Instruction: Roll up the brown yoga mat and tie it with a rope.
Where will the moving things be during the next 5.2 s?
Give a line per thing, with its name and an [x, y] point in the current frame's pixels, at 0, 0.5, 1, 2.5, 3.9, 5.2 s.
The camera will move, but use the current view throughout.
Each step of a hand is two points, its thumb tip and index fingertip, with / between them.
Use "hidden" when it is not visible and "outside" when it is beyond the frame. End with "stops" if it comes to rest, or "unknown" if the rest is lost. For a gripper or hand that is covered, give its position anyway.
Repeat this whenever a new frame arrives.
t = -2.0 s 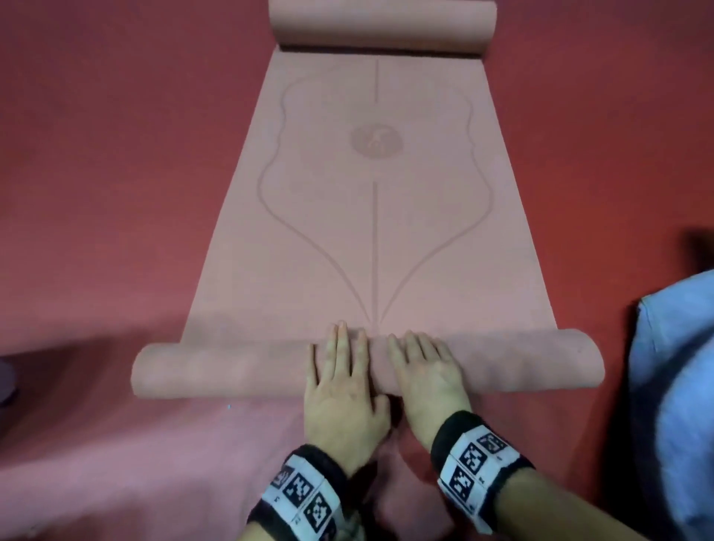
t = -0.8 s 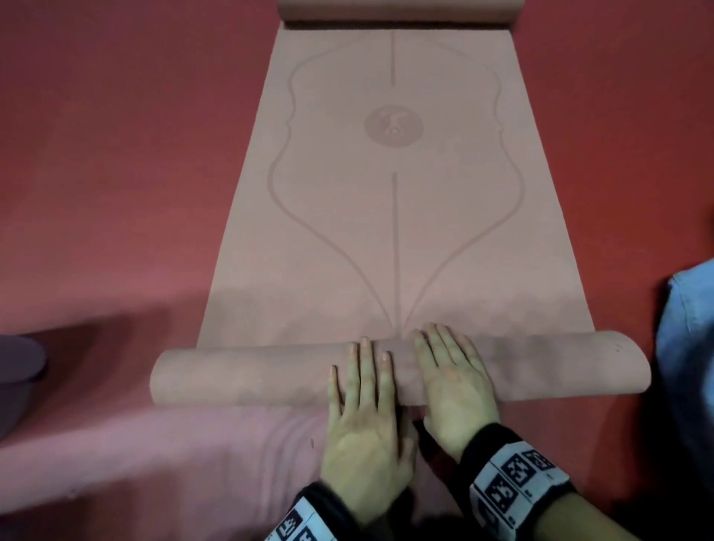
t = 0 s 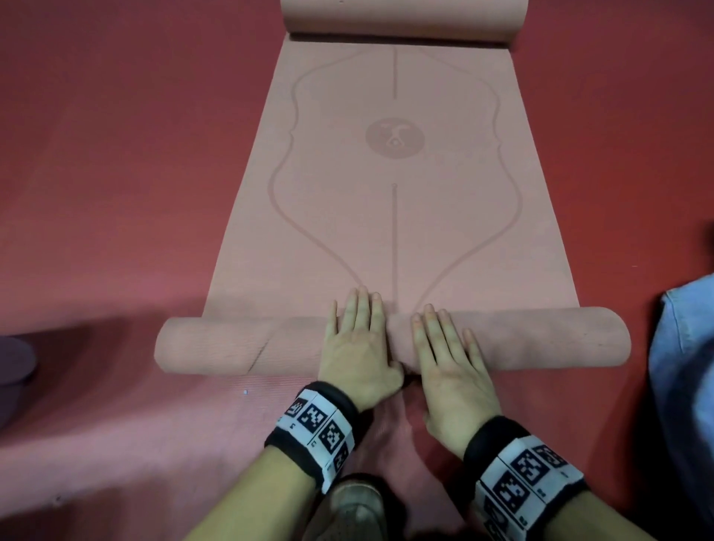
pinkish-brown yoga mat: [394, 210] [396, 191] [397, 190] hidden [407, 217] [408, 191]
left hand: [396, 357]/[376, 288] [389, 348]/[380, 271] [373, 337]/[383, 273] unknown
right hand: [424, 396]/[425, 312] [427, 328]/[411, 264] [426, 328]/[410, 273] unknown

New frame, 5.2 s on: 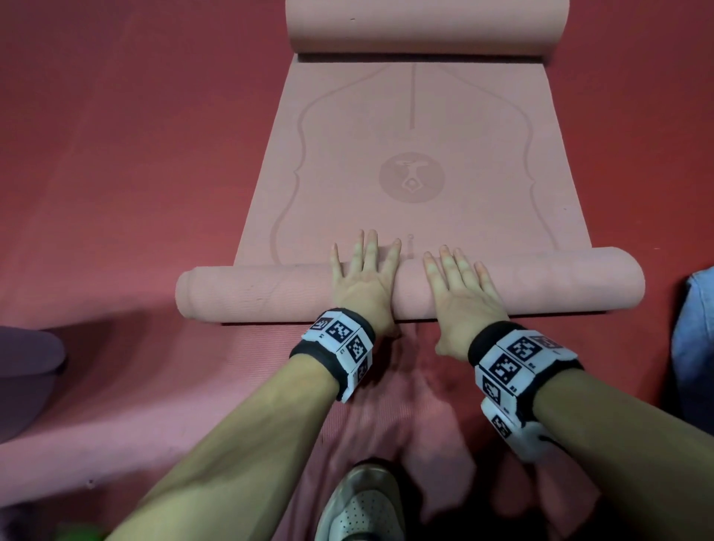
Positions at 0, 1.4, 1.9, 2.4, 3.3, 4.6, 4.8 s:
pinkish-brown yoga mat: [416, 178] [422, 216] [421, 232] [422, 220] [421, 213] [423, 189] [422, 181]
left hand: [395, 331]/[394, 238] [382, 381]/[393, 307] [395, 391]/[400, 312] [404, 413]/[388, 324] [415, 372]/[396, 279] [398, 345]/[386, 255] [399, 327]/[385, 235]
right hand: [442, 340]/[431, 250] [454, 387]/[440, 336] [453, 422]/[438, 354] [442, 387]/[417, 307] [425, 387]/[448, 293] [438, 340]/[435, 247] [441, 342]/[443, 247]

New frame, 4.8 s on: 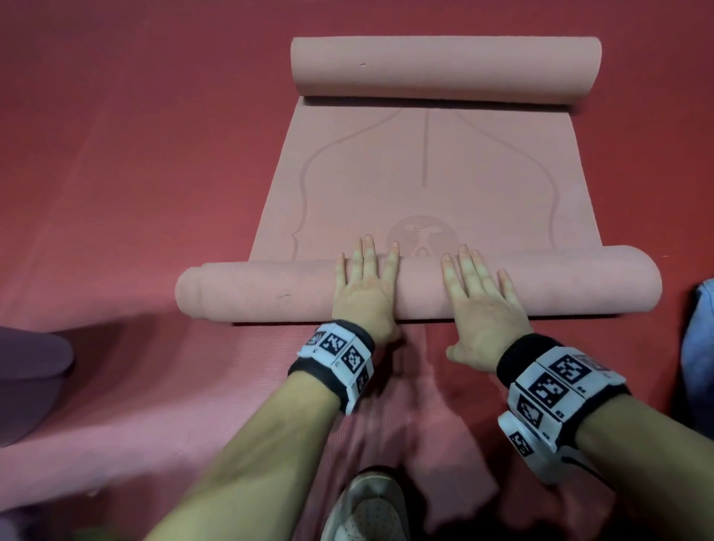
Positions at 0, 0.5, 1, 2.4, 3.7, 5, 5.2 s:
pinkish-brown yoga mat: [428, 187] [430, 182] [432, 173] [444, 266] [445, 256] [449, 227] [449, 223]
left hand: [405, 333]/[391, 241] [402, 321]/[392, 227] [378, 291]/[390, 213] [376, 414]/[385, 336] [421, 441]/[392, 319] [408, 370]/[403, 266] [406, 369]/[402, 268]
right hand: [447, 349]/[449, 253] [456, 335]/[450, 243] [461, 290]/[441, 219] [478, 416]/[469, 367] [449, 394]/[431, 291] [453, 362]/[448, 263] [454, 353]/[445, 254]

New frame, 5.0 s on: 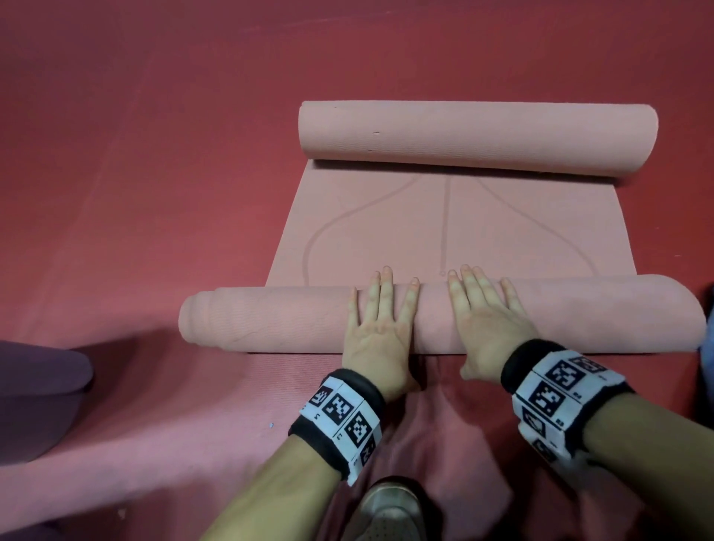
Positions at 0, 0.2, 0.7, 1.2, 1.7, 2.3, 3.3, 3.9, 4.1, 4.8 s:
pinkish-brown yoga mat: [455, 234] [456, 231] [455, 223] [455, 215] [458, 207] [462, 218] [466, 308] [467, 308] [467, 303] [469, 293]
left hand: [421, 379]/[412, 274] [418, 378]/[411, 277] [412, 351]/[411, 249] [418, 337]/[410, 231] [394, 311]/[405, 222] [391, 312]/[410, 238] [400, 423]/[406, 346] [427, 452]/[400, 335] [433, 456]/[401, 339] [439, 412]/[413, 302]
right hand: [466, 369]/[456, 270] [466, 360]/[453, 262] [472, 350]/[459, 248] [480, 348]/[465, 243] [476, 310]/[459, 220] [475, 310]/[462, 244] [503, 433]/[483, 360] [486, 408]/[464, 325] [480, 423]/[459, 332] [462, 397]/[455, 297]

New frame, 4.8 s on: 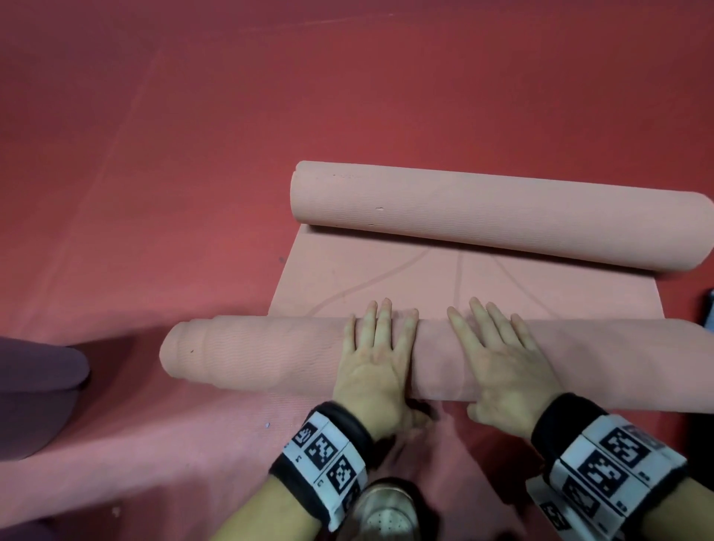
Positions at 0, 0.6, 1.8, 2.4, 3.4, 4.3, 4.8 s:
pinkish-brown yoga mat: [466, 294] [467, 283] [465, 264] [463, 261] [458, 259] [460, 344] [454, 340]
left hand: [435, 413]/[411, 302] [429, 389]/[413, 277] [423, 354]/[415, 252] [425, 342]/[415, 239] [393, 311]/[418, 244] [405, 437]/[410, 346] [422, 371]/[407, 342]
right hand: [459, 398]/[453, 298] [445, 392]/[458, 288] [456, 370]/[463, 269] [460, 363]/[462, 259] [487, 325]/[466, 258] [455, 442]/[462, 370] [440, 340]/[471, 302]

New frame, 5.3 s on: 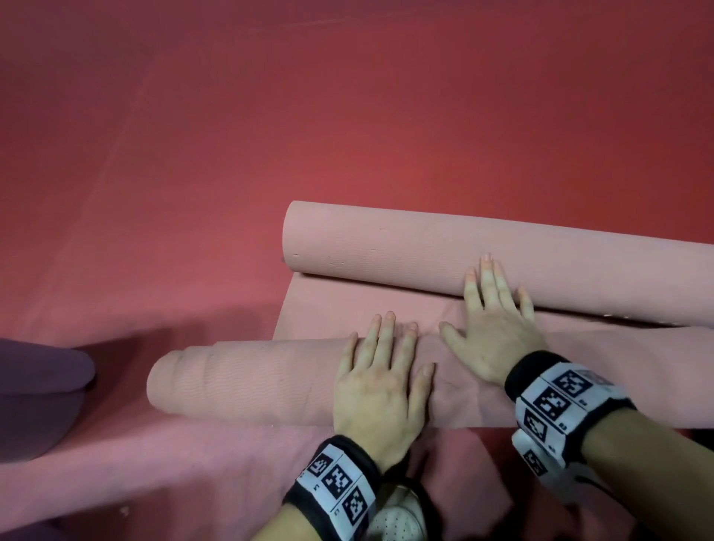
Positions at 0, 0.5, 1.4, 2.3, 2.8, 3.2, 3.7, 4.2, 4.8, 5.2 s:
pinkish-brown yoga mat: [457, 329] [458, 315] [453, 306] [450, 301] [457, 286] [459, 283] [460, 288] [458, 295] [456, 343] [456, 347]
left hand: [423, 364]/[409, 330] [418, 312]/[408, 275] [419, 300]/[405, 262] [442, 311]/[417, 275] [440, 279]/[415, 239] [440, 278]/[421, 241] [458, 389]/[447, 269] [438, 387]/[447, 274] [426, 452]/[442, 341] [432, 443]/[444, 333]
right hand: [440, 317]/[473, 265] [449, 318]/[474, 283] [437, 291]/[471, 254] [446, 290]/[479, 245] [454, 278]/[475, 250] [449, 278]/[479, 246] [456, 276]/[480, 237] [475, 394]/[468, 274] [498, 484]/[480, 365] [469, 461]/[467, 348]

